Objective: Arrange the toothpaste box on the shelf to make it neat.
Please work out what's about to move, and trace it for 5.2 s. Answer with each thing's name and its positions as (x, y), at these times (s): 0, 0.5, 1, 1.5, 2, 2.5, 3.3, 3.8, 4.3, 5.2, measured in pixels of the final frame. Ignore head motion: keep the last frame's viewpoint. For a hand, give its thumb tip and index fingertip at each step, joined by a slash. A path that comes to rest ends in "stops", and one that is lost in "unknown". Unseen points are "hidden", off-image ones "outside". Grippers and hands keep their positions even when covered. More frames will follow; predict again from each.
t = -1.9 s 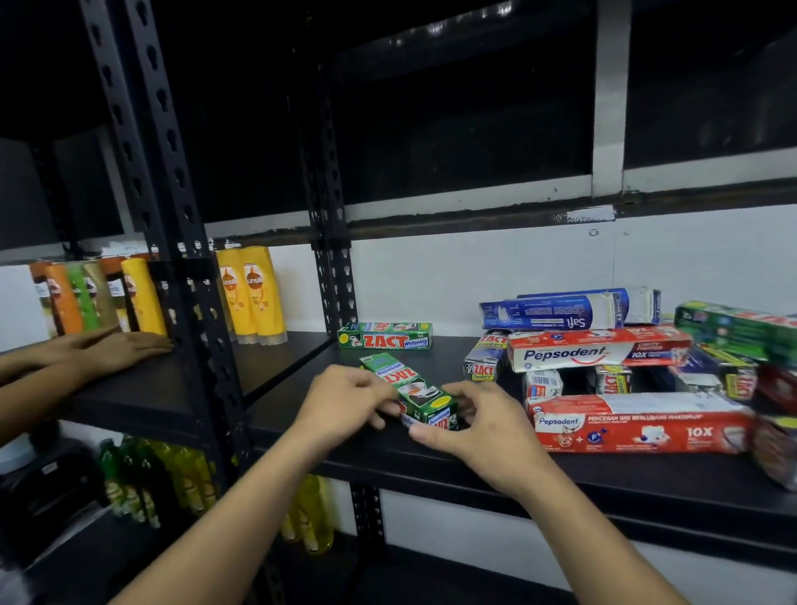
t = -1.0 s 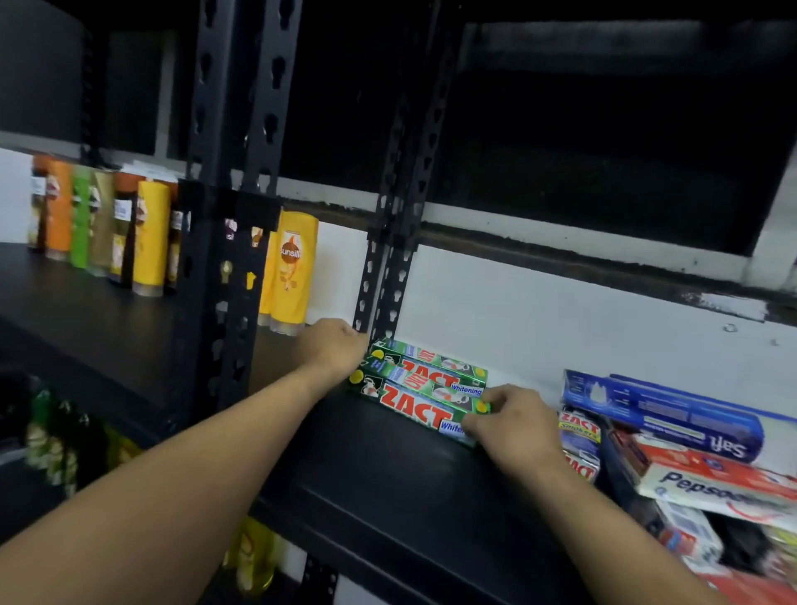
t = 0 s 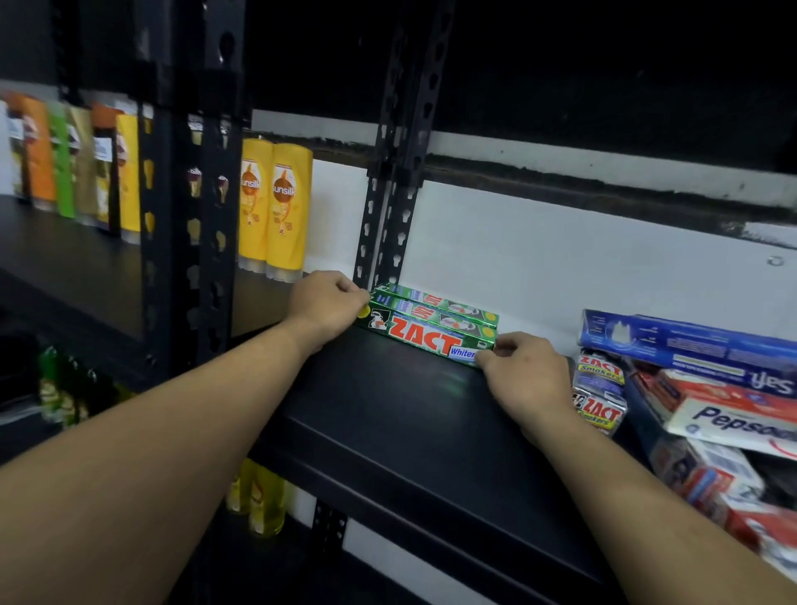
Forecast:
green Zact Whitening toothpaste box: hidden hidden hidden hidden hidden hidden outside outside outside (428, 394)
left hand: (363, 291)/(361, 299) (361, 293)/(359, 299) (358, 294)/(358, 299) (358, 296)/(361, 300) (364, 294)/(361, 298) (361, 294)/(357, 290) outside/(770, 384) outside/(753, 385) outside/(792, 356) (371, 402)/(371, 375)
right hand: (486, 347)/(489, 345) (487, 343)/(497, 336) (484, 349)/(495, 337) (483, 348)/(495, 335) (487, 346)/(497, 336) (482, 352)/(497, 323) outside outside outside (547, 489)/(526, 413)

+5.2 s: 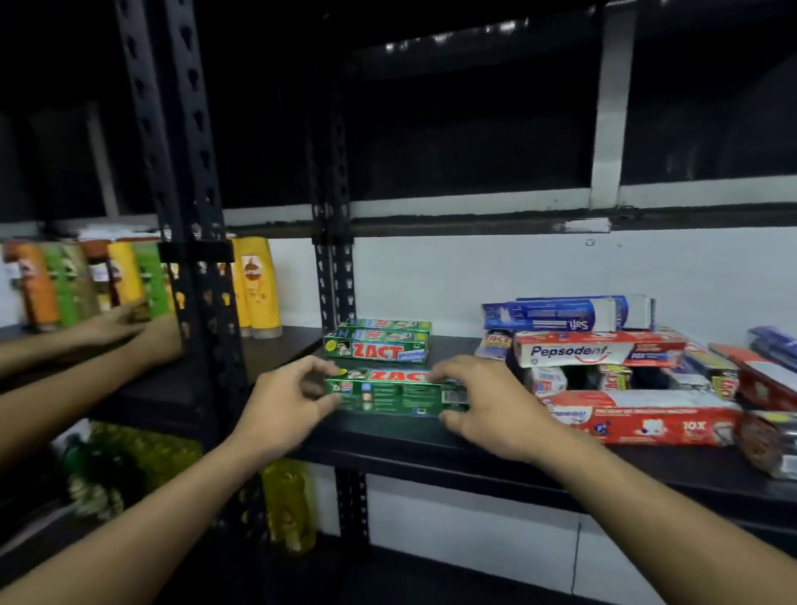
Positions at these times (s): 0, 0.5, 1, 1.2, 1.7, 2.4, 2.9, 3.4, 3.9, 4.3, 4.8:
green Zact Whitening toothpaste box: (394, 392) (405, 400) (406, 401) (405, 397) (380, 371) (376, 360) stops
left hand: (342, 397)/(338, 382) (339, 377)/(339, 373) (342, 404)/(338, 394) (344, 401)/(338, 391) (320, 361)/(319, 354) (312, 345)/(315, 349) (306, 347)/(309, 348) (304, 345)/(310, 348) (300, 343)/(312, 349) (298, 344)/(311, 349) (309, 340)/(314, 333)
right hand: (441, 414)/(427, 378) (452, 384)/(453, 370) (456, 420)/(465, 379) (455, 410)/(468, 383) (410, 381)/(425, 366) (417, 366)/(421, 356) (419, 364)/(420, 359) (416, 367)/(421, 358) (411, 367)/(415, 356) (416, 366)/(415, 357) (421, 364)/(420, 350)

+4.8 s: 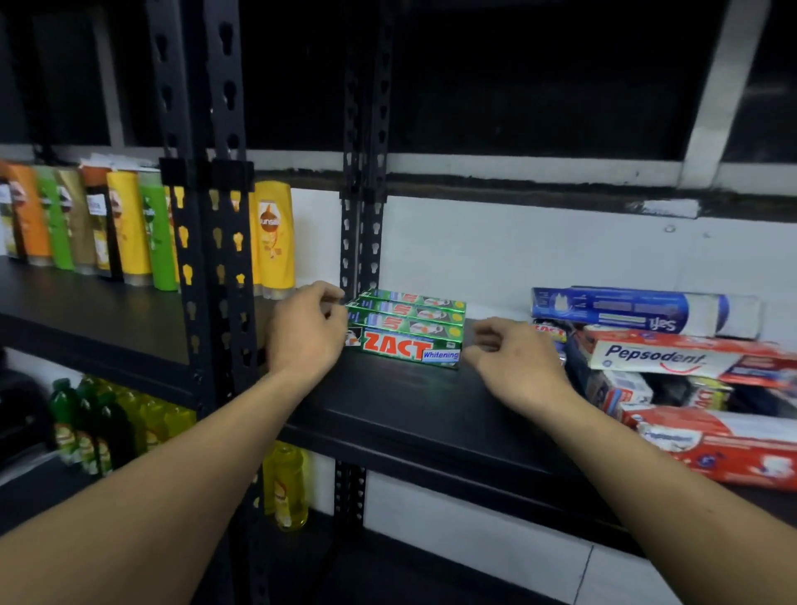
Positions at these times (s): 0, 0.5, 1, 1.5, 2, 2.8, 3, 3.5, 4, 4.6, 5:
green Zact Whitening toothpaste box: hidden hidden outside outside outside (551, 346) (453, 354) (409, 363) (405, 366) (408, 366) (412, 362)
left hand: (336, 304)/(342, 298) (728, 290)/(699, 273) outside outside outside (517, 383)/(485, 311) (428, 392)/(395, 327) (349, 310)/(356, 319) (340, 307)/(349, 314) (341, 311)/(349, 313) (337, 311)/(344, 321)
right hand: (469, 348)/(468, 331) outside outside outside outside (643, 370)/(633, 318) (513, 368)/(520, 325) (451, 344)/(465, 343) (456, 351)/(463, 320) (447, 365)/(466, 321) (455, 369)/(485, 347)

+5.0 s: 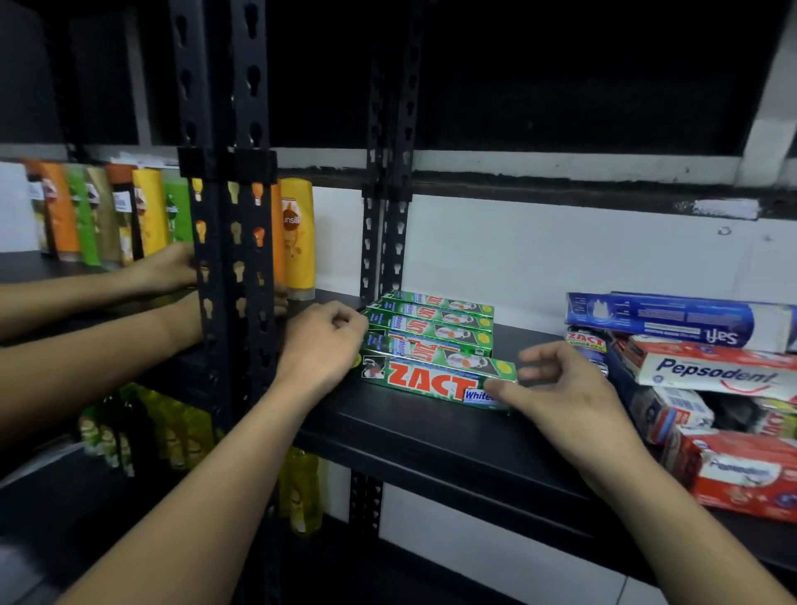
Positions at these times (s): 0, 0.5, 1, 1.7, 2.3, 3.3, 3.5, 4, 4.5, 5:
green Zact Whitening toothpaste box: (436, 372) (425, 370) (422, 367) (421, 367) (422, 368) (420, 367) (420, 366) (419, 365) (406, 365) (396, 358)
left hand: (356, 314)/(364, 325) (346, 315)/(354, 324) (366, 317)/(357, 322) (362, 318)/(356, 327) (362, 317)/(356, 324) (365, 318)/(357, 313) (364, 319)/(355, 312) (360, 319)/(358, 320) (374, 325)/(349, 304) (621, 372)/(592, 319)
right hand: (484, 381)/(517, 358) (493, 399)/(496, 372) (486, 390)/(485, 369) (485, 391)/(490, 381) (485, 389)/(491, 377) (469, 393)/(505, 323) (469, 398)/(506, 325) (477, 390)/(461, 374) (514, 400)/(509, 372) outside/(793, 367)

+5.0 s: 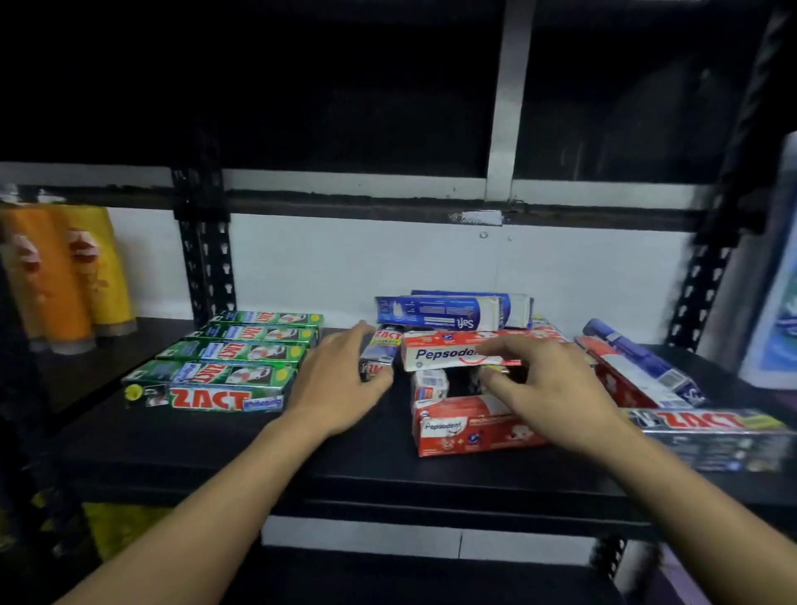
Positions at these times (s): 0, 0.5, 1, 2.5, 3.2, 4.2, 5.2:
blue Safi toothpaste box: (438, 312) (438, 311) (447, 308) hidden hidden hidden (701, 358)
blue Safi toothpaste box: (477, 298) (477, 298) (477, 298) (477, 298) (510, 304) (692, 335) (737, 355)
red and white Pepsodent toothpaste box: (473, 351) (473, 351) (473, 351) (473, 351) (473, 351) (473, 351) (517, 342)
left hand: (388, 367)/(373, 325) (399, 364)/(387, 327) (396, 365)/(386, 329) (405, 366)/(393, 333) (398, 363)/(385, 331) (399, 372)/(387, 342) (390, 392)/(382, 369)
right hand: (481, 370)/(473, 349) (471, 322)/(482, 292) (489, 302)/(483, 274) (567, 303)/(575, 296) (534, 304)/(540, 285) (651, 344)/(677, 310) (545, 356)/(556, 331)

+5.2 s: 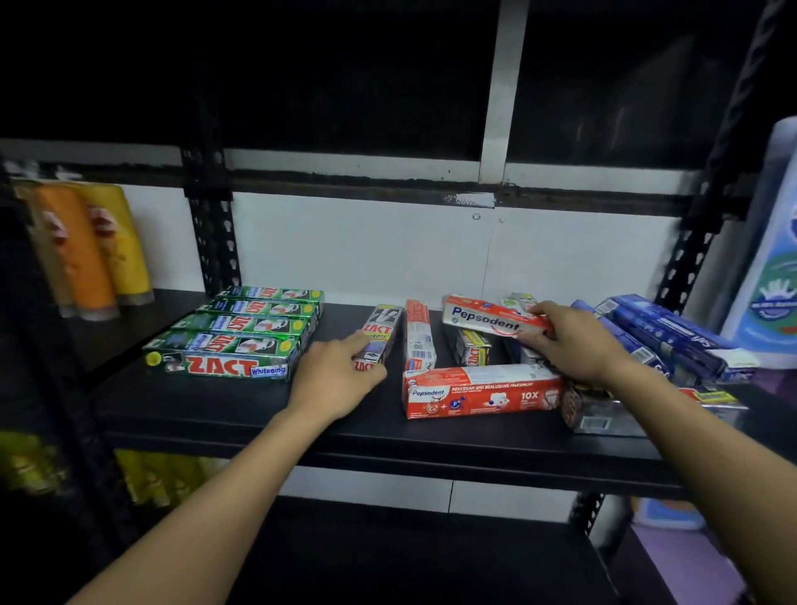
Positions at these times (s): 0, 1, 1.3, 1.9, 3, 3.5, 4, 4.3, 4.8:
red and white Pepsodent toothpaste box: (497, 319) (390, 285) (373, 282) (367, 288) (373, 295) stops
silver Zact Smokers toothpaste box: (377, 336) (354, 374) stops
left hand: (378, 361)/(372, 340) (283, 329)/(284, 315) (284, 332)/(286, 318) stops
right hand: (520, 332)/(533, 310) (406, 292)/(418, 272) (386, 286)/(398, 269) (381, 294)/(389, 273) (428, 324)/(419, 327) (400, 301)/(407, 293) (397, 306)/(404, 283) (401, 297)/(405, 291) (391, 309)/(391, 283)

